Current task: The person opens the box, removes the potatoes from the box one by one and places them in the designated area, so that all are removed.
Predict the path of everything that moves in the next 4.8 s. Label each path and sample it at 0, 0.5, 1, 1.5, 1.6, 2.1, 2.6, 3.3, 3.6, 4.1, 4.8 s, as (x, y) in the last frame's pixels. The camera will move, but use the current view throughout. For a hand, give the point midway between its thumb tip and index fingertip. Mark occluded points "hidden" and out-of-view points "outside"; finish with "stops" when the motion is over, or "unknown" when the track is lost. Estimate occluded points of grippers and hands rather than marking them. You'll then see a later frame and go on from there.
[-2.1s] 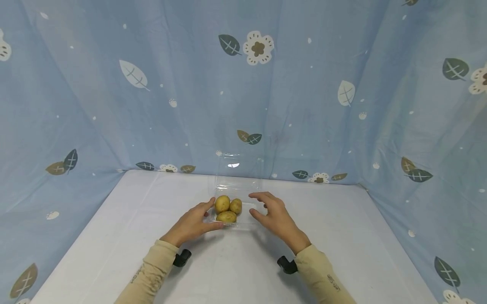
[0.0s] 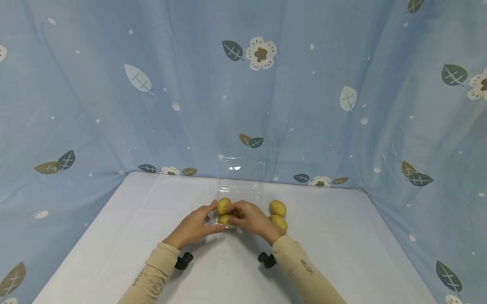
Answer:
long oval potato: (226, 220) (226, 220) (226, 219) (228, 219) (228, 219) (230, 218) (234, 212) (246, 205) (258, 203) (275, 203) (291, 207)
right hand: (225, 219) (223, 220) (224, 220) (223, 220) (223, 220) (225, 219) (229, 213) (243, 206) (254, 204) (272, 205) (290, 208)

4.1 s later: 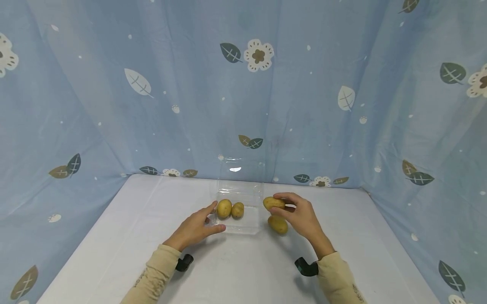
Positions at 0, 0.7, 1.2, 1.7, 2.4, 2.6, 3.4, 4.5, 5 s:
long oval potato: (274, 203) (290, 207) (296, 213) (296, 218) (293, 220) stops
right hand: (271, 205) (289, 208) (294, 213) (295, 219) (293, 221) (292, 221) (294, 217) (274, 196) (251, 200)

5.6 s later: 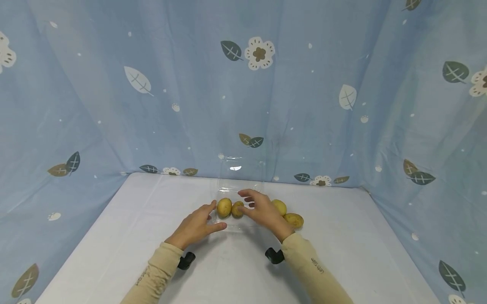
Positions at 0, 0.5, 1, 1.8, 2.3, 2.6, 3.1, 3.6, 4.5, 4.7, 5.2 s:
small potato: (237, 209) (237, 209) (239, 208) (241, 210) (241, 211) (241, 211) (245, 204) (255, 197) (289, 189) (297, 191) (307, 196)
right hand: (236, 202) (232, 207) (232, 211) (235, 213) (237, 213) (236, 213) (240, 207) (249, 200) (286, 191) (294, 192) (305, 197)

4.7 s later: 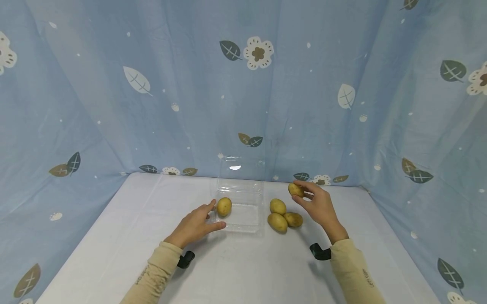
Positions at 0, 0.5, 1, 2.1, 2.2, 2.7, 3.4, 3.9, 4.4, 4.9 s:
small potato: (296, 190) (306, 195) (309, 202) (305, 213) stops
right hand: (293, 191) (304, 196) (307, 204) (302, 214) (302, 214) (303, 213) (302, 215) (303, 212) (300, 204) (284, 194)

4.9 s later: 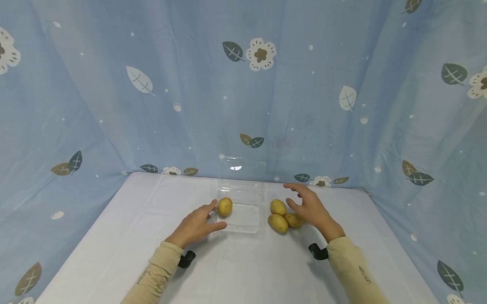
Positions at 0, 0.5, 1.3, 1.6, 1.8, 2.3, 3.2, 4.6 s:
round yellow potato: (224, 207) (224, 207) (224, 207) (224, 207) (225, 207) (225, 209) (233, 215) (236, 211)
right hand: (285, 195) (258, 191) (226, 204) (223, 207) (222, 209) (221, 212) (227, 216) (232, 213)

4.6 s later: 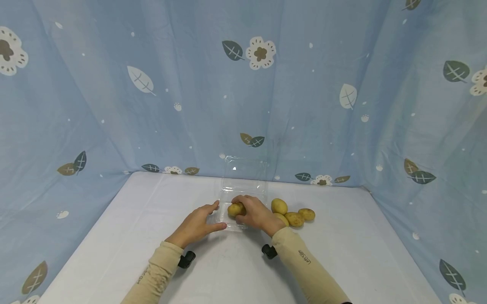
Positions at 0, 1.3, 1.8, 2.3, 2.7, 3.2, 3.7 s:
round yellow potato: (237, 209) (261, 198) (281, 199) (292, 204) (305, 207) (315, 219) (316, 226)
right hand: (232, 212) (257, 198) (278, 200) (289, 206) (302, 209) (313, 220) (316, 228)

